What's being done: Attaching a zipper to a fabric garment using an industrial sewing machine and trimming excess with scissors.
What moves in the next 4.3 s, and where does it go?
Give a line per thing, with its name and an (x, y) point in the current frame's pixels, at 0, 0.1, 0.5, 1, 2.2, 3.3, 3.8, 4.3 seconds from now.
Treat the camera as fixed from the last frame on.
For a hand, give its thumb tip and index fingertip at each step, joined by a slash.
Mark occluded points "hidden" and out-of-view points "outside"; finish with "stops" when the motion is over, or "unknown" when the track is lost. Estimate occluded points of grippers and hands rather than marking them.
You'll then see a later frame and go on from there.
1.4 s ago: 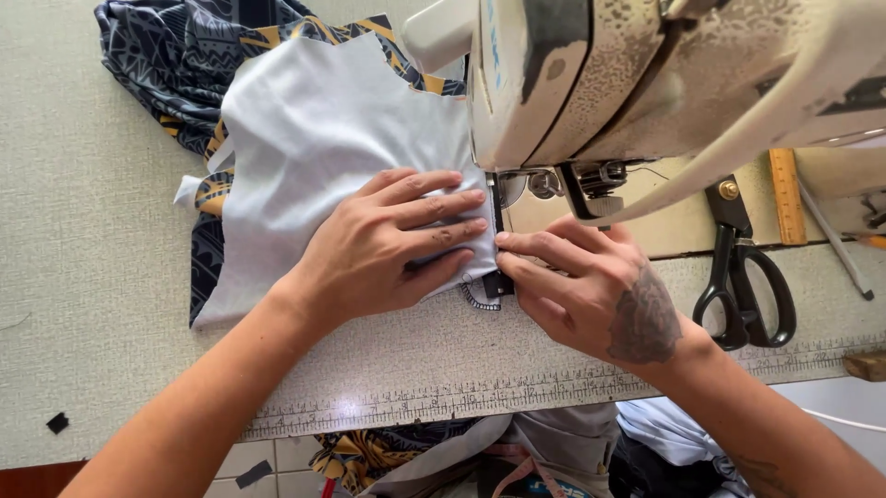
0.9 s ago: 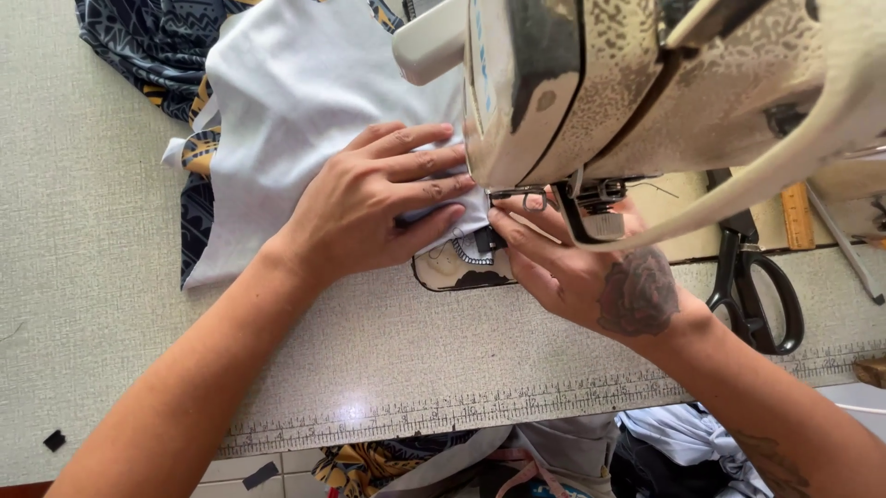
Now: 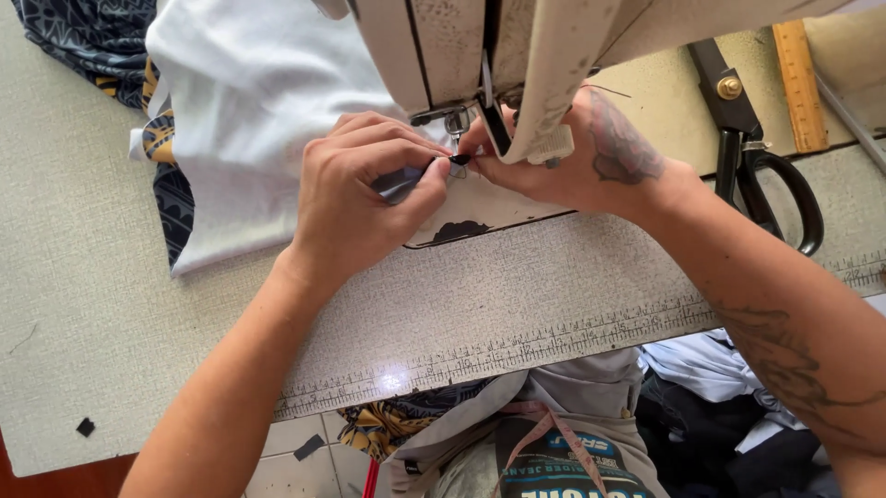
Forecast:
white and navy patterned garment with zipper: (256, 97) (258, 94) (262, 90) (252, 82) (247, 69) (233, 65) (156, 70) (77, 312)
left hand: (448, 162)/(448, 174) (446, 159)/(445, 172) (472, 182)/(452, 174) (468, 206)/(457, 183) (454, 163)/(443, 142) (441, 156)/(424, 68) (353, 90)/(319, 17) (299, 291)/(211, 224)
right hand: (474, 163)/(473, 151) (478, 160)/(475, 145) (495, 171)/(475, 144) (515, 183)/(467, 168) (506, 177)/(463, 138) unknown

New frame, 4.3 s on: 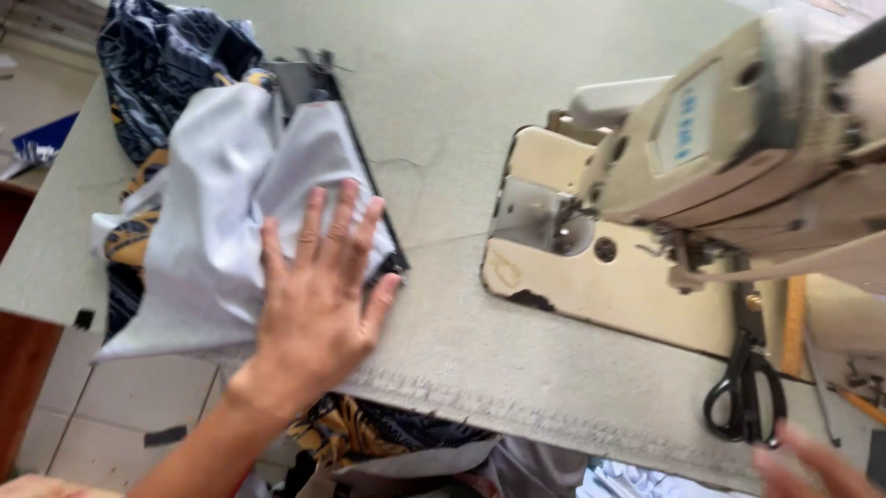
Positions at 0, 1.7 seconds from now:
white and navy patterned garment with zipper: (235, 201) (299, 253)
black tailor's scissors: (748, 360) (636, 397)
left hand: (403, 276)/(375, 190) (385, 370)/(392, 308)
right hand: (775, 438)/(769, 411) (637, 485)/(652, 463)

